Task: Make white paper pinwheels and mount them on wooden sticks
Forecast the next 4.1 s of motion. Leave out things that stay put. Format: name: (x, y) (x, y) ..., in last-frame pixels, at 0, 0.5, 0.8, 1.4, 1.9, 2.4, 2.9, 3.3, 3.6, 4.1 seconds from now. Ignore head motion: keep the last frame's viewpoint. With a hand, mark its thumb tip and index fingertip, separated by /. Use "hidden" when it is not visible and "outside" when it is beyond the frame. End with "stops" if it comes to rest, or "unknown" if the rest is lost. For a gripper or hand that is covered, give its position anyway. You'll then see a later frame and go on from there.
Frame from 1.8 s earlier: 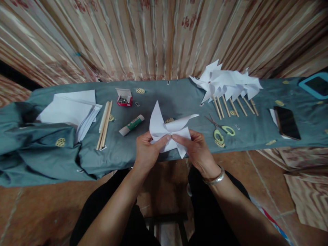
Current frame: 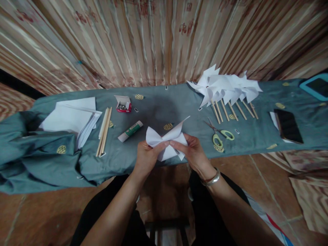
left hand: (170, 142)/(166, 141) (170, 142)/(165, 145) (171, 143)/(163, 147) (172, 143)/(164, 146) (171, 144)/(165, 145) (171, 144)/(167, 140) stops

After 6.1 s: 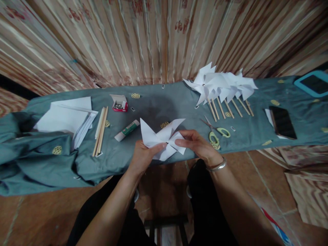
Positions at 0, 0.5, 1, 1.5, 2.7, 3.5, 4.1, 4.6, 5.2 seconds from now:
white paper pinwheel: (165, 140) (164, 141) (164, 142) (163, 142) (168, 137) (165, 134) (164, 148) (175, 153) (179, 153)
wooden stick: (102, 131) (102, 131) (102, 131) (102, 131) (100, 123) (100, 117) (130, 129) (160, 149) (162, 149)
left hand: (167, 145)/(164, 141) (169, 146)/(165, 141) (168, 147)/(165, 143) (166, 146)/(164, 144) (103, 125)/(104, 122) (105, 121)/(106, 121) (131, 131)/(128, 130) (164, 148)/(161, 149) (163, 150)/(162, 152)
right hand: (173, 143)/(172, 146) (166, 145)/(169, 144) (166, 146)/(168, 145) (165, 147)/(167, 145) (170, 139)/(169, 137) (167, 136)/(167, 134) (168, 151)/(166, 148) (180, 151)/(174, 152) unknown

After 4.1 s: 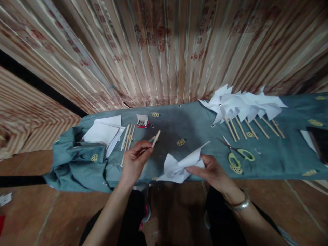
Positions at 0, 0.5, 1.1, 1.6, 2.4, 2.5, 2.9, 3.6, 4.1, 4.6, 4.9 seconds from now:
white paper pinwheel: (181, 166) (192, 173) (196, 173) (199, 173) (191, 156) (191, 156) (193, 165) (203, 176) (192, 163) (189, 158) (190, 157)
wooden stick: (152, 146) (178, 166) (180, 166) (180, 167) (170, 180) (171, 180) (173, 177) (179, 171) hidden hidden hidden
left hand: (154, 148)/(151, 146) (181, 166)/(179, 167) (180, 167)/(179, 169) (182, 167)/(180, 169) (186, 172)/(182, 168) (187, 174)/(182, 168) (182, 173)/(183, 170) (179, 182)/(183, 175) (176, 174)/(182, 172) (181, 174)/(181, 170) (182, 177)/(183, 182)
right hand: (185, 169)/(183, 166) (197, 171)/(191, 171) unknown

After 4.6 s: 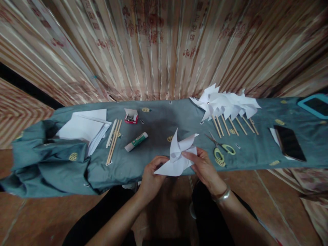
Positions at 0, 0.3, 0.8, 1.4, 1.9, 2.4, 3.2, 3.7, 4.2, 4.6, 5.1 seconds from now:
white paper pinwheel: (180, 154) (181, 154) (173, 156) (166, 158) stops
wooden stick: hidden hidden (164, 194) (161, 195) (164, 194) (169, 193) (170, 193) stops
left hand: (172, 170)/(172, 167) (172, 173)/(173, 178) (173, 182)/(173, 187) (169, 184)/(167, 182) (170, 180)/(169, 179) (175, 179)/(175, 181) (175, 177)/(175, 181) (174, 177)/(174, 181) (174, 178)/(175, 181) (175, 178)/(175, 181) (176, 176)/(176, 180)
right hand: (182, 153)/(182, 153) (182, 153)/(182, 152) (174, 156)/(175, 156) (167, 157)/(170, 158) (169, 157)/(175, 156) (169, 158)/(177, 155) (169, 157)/(175, 155) (168, 159)/(173, 152) (169, 158)/(174, 150) stops

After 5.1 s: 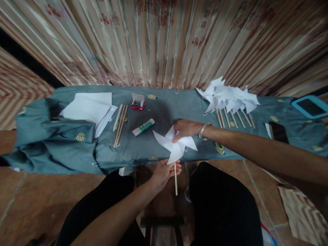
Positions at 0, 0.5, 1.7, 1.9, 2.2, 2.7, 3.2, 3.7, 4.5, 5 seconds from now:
wooden stick: (175, 171) (176, 171) (183, 171) (181, 172) (178, 171) (181, 171) (184, 170) (179, 172) (182, 171) (186, 169)
left hand: (180, 159)/(180, 162) (180, 159)/(181, 162) (182, 158)/(184, 161) (180, 159)/(183, 161) (178, 161)/(182, 163) (183, 163)/(186, 168) (185, 162)/(188, 168) (183, 162)/(183, 171) (186, 160)/(187, 169) (188, 159)/(189, 168)

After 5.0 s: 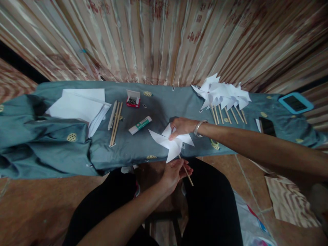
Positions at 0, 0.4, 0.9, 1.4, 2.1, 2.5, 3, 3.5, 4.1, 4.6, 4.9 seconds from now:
white paper pinwheel: (170, 139) (170, 139) (170, 139) (174, 134) (174, 114) (176, 112) (177, 112) (177, 107) (177, 105) (179, 106) (181, 105)
wooden stick: (184, 166) (184, 166) (179, 168) (180, 164) (182, 144) (183, 142) (183, 142) (183, 137) (184, 133) (185, 135) (186, 135)
left hand: (186, 156)/(187, 164) (186, 157)/(187, 164) (183, 159)/(183, 166) (185, 156)/(185, 161) (187, 136)/(186, 142) (188, 134)/(188, 141) (189, 135)/(188, 141) (189, 130)/(188, 136) (189, 127)/(188, 133) (190, 128)/(188, 135) (193, 128)/(190, 135)
right hand: (170, 141)/(173, 134) (170, 141)/(173, 134) (170, 140)/(173, 135) (174, 122)/(183, 132) (182, 133)/(185, 122) (181, 137)/(186, 124) (192, 131)/(188, 126) (189, 128)/(188, 134) (195, 129)/(192, 131) (205, 121)/(202, 122) (205, 119)/(199, 124)

